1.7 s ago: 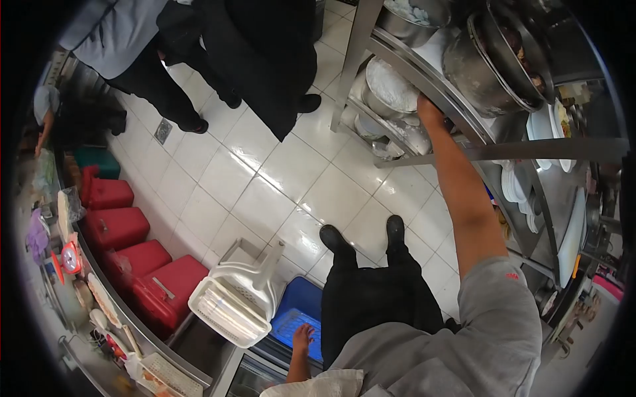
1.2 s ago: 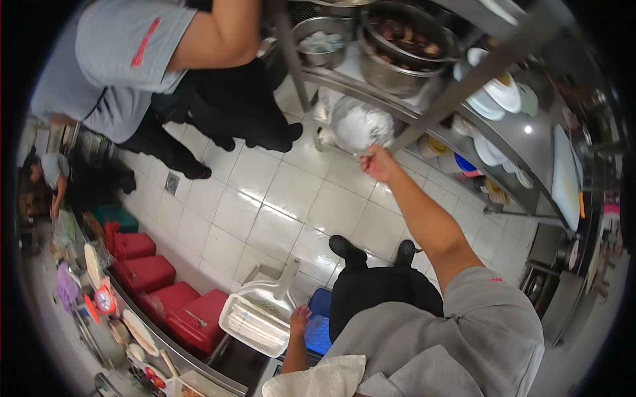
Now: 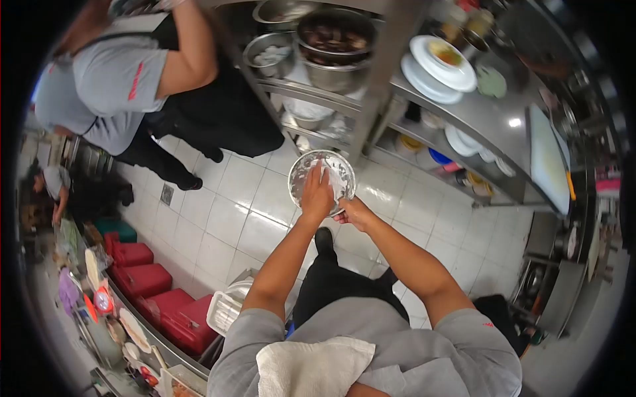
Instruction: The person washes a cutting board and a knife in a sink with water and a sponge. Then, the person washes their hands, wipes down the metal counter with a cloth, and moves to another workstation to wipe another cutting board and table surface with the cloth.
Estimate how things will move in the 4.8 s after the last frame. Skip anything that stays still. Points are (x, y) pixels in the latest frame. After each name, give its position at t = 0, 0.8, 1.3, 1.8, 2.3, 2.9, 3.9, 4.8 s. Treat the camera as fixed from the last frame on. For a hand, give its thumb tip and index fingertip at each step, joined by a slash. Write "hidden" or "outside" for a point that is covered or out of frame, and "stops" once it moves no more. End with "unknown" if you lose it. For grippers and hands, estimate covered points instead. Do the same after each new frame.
small steel bowl with white powder: (322, 182) (296, 143) (305, 134) (305, 129) (319, 112) (313, 110) (426, 233) (544, 272)
left hand: (330, 184)/(328, 167) (304, 145)/(307, 128) (316, 150)/(321, 141) (308, 145)/(316, 133) (269, 154)/(269, 140) (240, 241)/(239, 231) (353, 203)/(351, 184) (550, 224)/(554, 220)
right hand: (339, 199)/(335, 199) (309, 156)/(309, 155) (320, 148)/(318, 147) (322, 140)/(319, 137) (330, 109)/(329, 113) (327, 101)/(331, 95) (429, 253)/(426, 253) (538, 281)/(535, 278)

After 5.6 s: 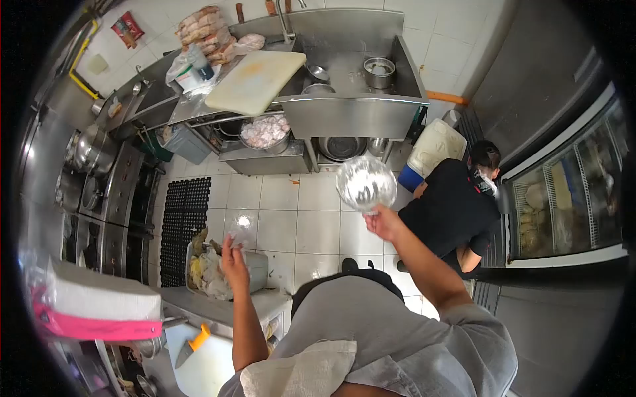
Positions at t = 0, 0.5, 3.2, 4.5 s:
small steel bowl with white powder: (366, 184) (384, 81) hidden (379, 111)
left hand: (237, 247)/(233, 234) (222, 159)/(219, 152) (249, 129)/(242, 127) (293, 34)/(298, 36)
right hand: (372, 205)/(367, 209) (373, 83)/(367, 86) unknown

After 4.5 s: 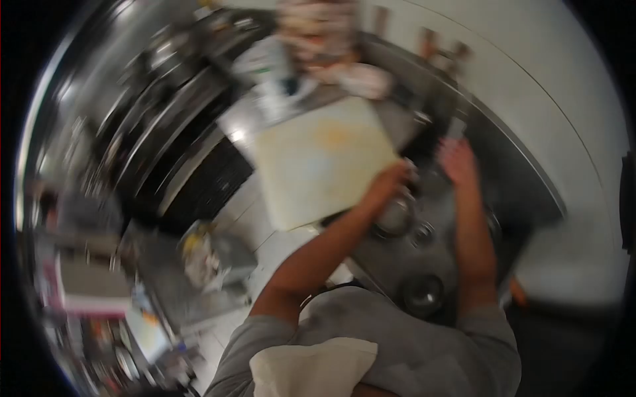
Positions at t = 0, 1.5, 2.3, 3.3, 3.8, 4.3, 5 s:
left hand: (402, 165)/(410, 167) (469, 125)/(458, 130) (465, 149)/(456, 142) (431, 152)/(434, 160) (298, 240)/(308, 237) (269, 353)/(271, 353) (248, 380)/(251, 377)
right hand: (463, 139)/(449, 138) (476, 123)/(458, 117) (444, 135)/(454, 125) (435, 135)/(425, 143) (437, 105)/(424, 107) (379, 129)/(379, 129) (156, 189)/(157, 187)

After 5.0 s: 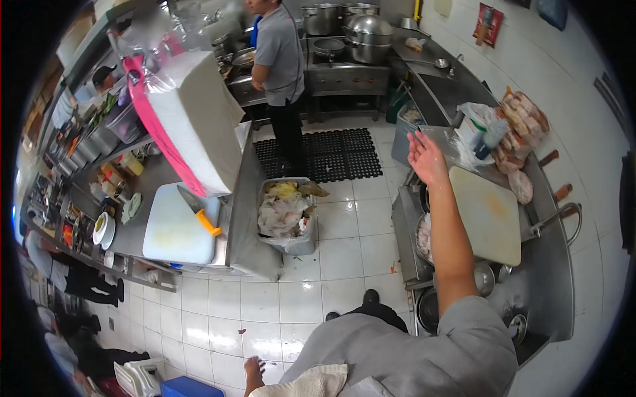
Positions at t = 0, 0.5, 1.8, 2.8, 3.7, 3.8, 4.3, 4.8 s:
left hand: (257, 355)/(259, 353) (271, 361)/(273, 360) (265, 285)/(266, 284) (314, 255)/(314, 258) (358, 246)/(355, 248) (351, 249)/(349, 251) (329, 265)/(326, 263) (327, 277)/(324, 278)
right hand: (424, 139)/(418, 136) (402, 280)/(404, 282) (397, 275)/(396, 279) (503, 258)/(507, 257) (482, 272)/(477, 280) (494, 275)/(490, 281) (550, 233)/(550, 238) (549, 242)/(547, 244)

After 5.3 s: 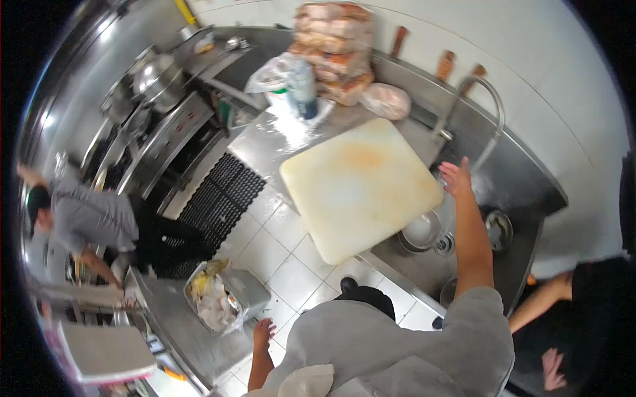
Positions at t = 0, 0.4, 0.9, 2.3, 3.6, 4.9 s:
stained white cutting board: (361, 189) (361, 189) (353, 188) (351, 210) (351, 210) (338, 211)
knife with brown wooden handle: (474, 76) (474, 76) (474, 76) (476, 82) (520, 114) (488, 88)
left hand: (268, 318)/(270, 318) (269, 300)/(272, 298) (304, 251)/(313, 245) (305, 251)/(316, 244) (296, 236)/(311, 236) (294, 236)/(307, 234)
right hand: (462, 154)/(445, 160) (462, 117)/(447, 117) (422, 158)/(424, 159) (483, 70)/(482, 70) (543, 112)/(538, 98) (476, 61)/(473, 57)

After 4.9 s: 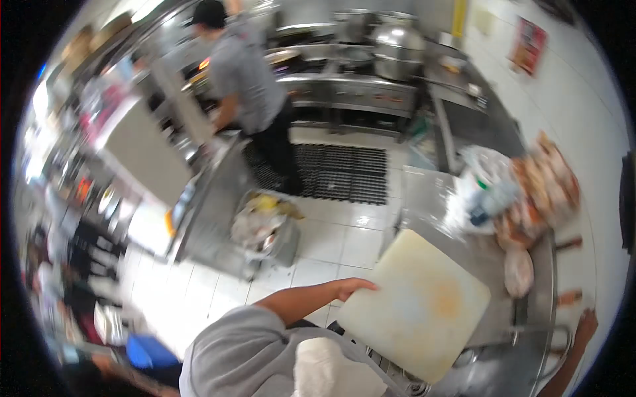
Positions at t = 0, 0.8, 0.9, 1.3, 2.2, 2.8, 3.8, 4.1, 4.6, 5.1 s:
stained white cutting board: (415, 305) (416, 300) (421, 301) (422, 304) (358, 224) (311, 156) (345, 154) (347, 155) stops
cleaver with light wooden handle: (568, 298) (563, 300) (561, 300) (581, 300) (501, 343) (373, 238) (401, 202) (407, 177) (408, 180) (402, 186)
left hand: (376, 285)/(382, 292) (377, 284)/(383, 292) (376, 284)/(382, 292) (376, 285)/(382, 295) (318, 198)/(327, 204) (282, 148)/(290, 150) (331, 139)/(335, 144) (334, 139)/(339, 144) (337, 138)/(341, 143) (339, 138)/(345, 143)
right hand: (583, 317)/(586, 311) (569, 287)/(574, 289) (569, 290)/(572, 292) (599, 297)/(607, 288) (454, 361)/(458, 364) (342, 270)/(359, 266) (358, 211)/(373, 214) (374, 190)/(387, 192) (373, 191)/(386, 196) (371, 198)/(382, 204)

